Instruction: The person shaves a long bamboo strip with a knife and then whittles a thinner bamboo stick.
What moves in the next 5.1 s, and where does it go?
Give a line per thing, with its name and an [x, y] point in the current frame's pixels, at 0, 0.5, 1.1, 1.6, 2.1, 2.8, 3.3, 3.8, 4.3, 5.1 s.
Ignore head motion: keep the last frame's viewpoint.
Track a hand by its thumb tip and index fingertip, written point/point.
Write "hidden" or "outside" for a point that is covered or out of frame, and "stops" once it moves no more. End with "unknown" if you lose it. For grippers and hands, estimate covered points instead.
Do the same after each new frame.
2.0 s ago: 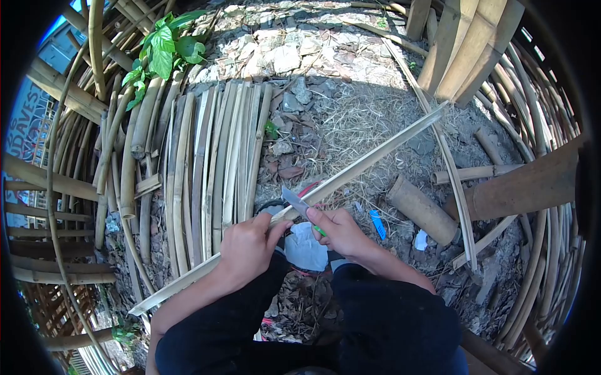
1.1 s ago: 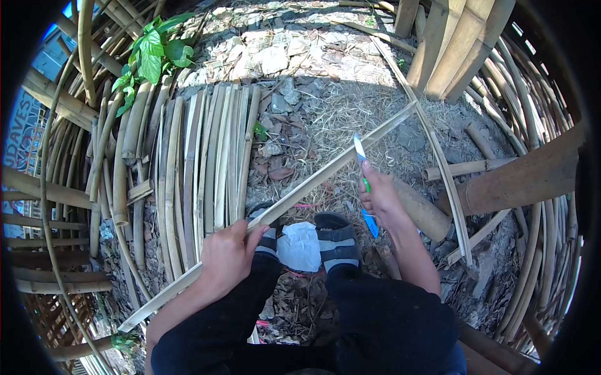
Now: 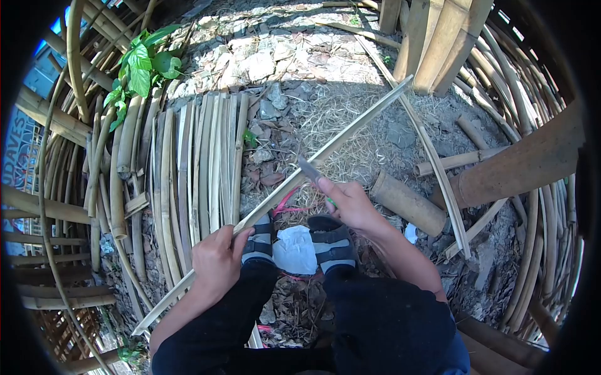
long flat bamboo strip: [274, 200] [283, 195] [283, 196] [280, 201] [272, 201] [278, 206] [282, 202] [279, 205] [289, 200] [296, 190]
knife with green handle: [318, 181] [284, 207] [281, 225] [286, 223] [329, 177] [309, 190] [287, 223] [294, 219] [310, 206] [358, 156]
left hand: [248, 232]/[231, 245] [245, 230]/[232, 233] [262, 237]/[236, 239] [262, 237]/[235, 242] [255, 239]/[230, 244] [260, 241]/[246, 257] [264, 240]/[246, 253] [264, 241]/[243, 252] [259, 242]/[259, 263] [254, 246]/[246, 254]
right hand: [325, 174]/[335, 205] [291, 205]/[304, 236] [285, 221]/[301, 247] [291, 221]/[309, 245] [334, 177]/[340, 210] [308, 194]/[319, 223] [292, 219]/[309, 243] [299, 215]/[314, 238] [317, 202]/[328, 234] [362, 153]/[366, 185]

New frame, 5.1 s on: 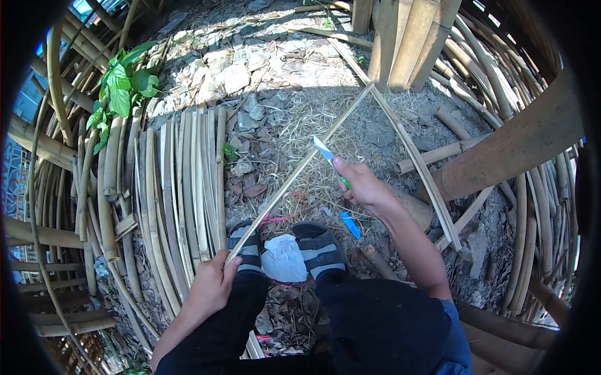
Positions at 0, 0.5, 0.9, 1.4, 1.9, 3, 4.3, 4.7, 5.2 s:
long flat bamboo strip: [274, 202] [276, 198] [274, 199] [280, 193] [283, 200] [281, 199] [294, 189] stops
knife with green handle: [333, 162] [298, 199] [321, 177] [340, 159] [313, 192] [322, 180] [342, 163] [347, 166] [403, 131]
left hand: [238, 260]/[232, 268] [237, 255]/[227, 260] [235, 259]/[224, 262] [235, 261]/[228, 262] [238, 262]/[233, 271] [235, 267]/[231, 269] [233, 269]/[227, 279] [233, 269]/[226, 273] [213, 285]/[207, 282]
right hand: [337, 158]/[343, 190] [303, 194]/[321, 222] [324, 174]/[334, 204] [343, 152]/[353, 184] [316, 186]/[330, 214] [324, 175]/[338, 205] [342, 160]/[353, 187] [352, 153]/[362, 183] [405, 130]/[395, 156]

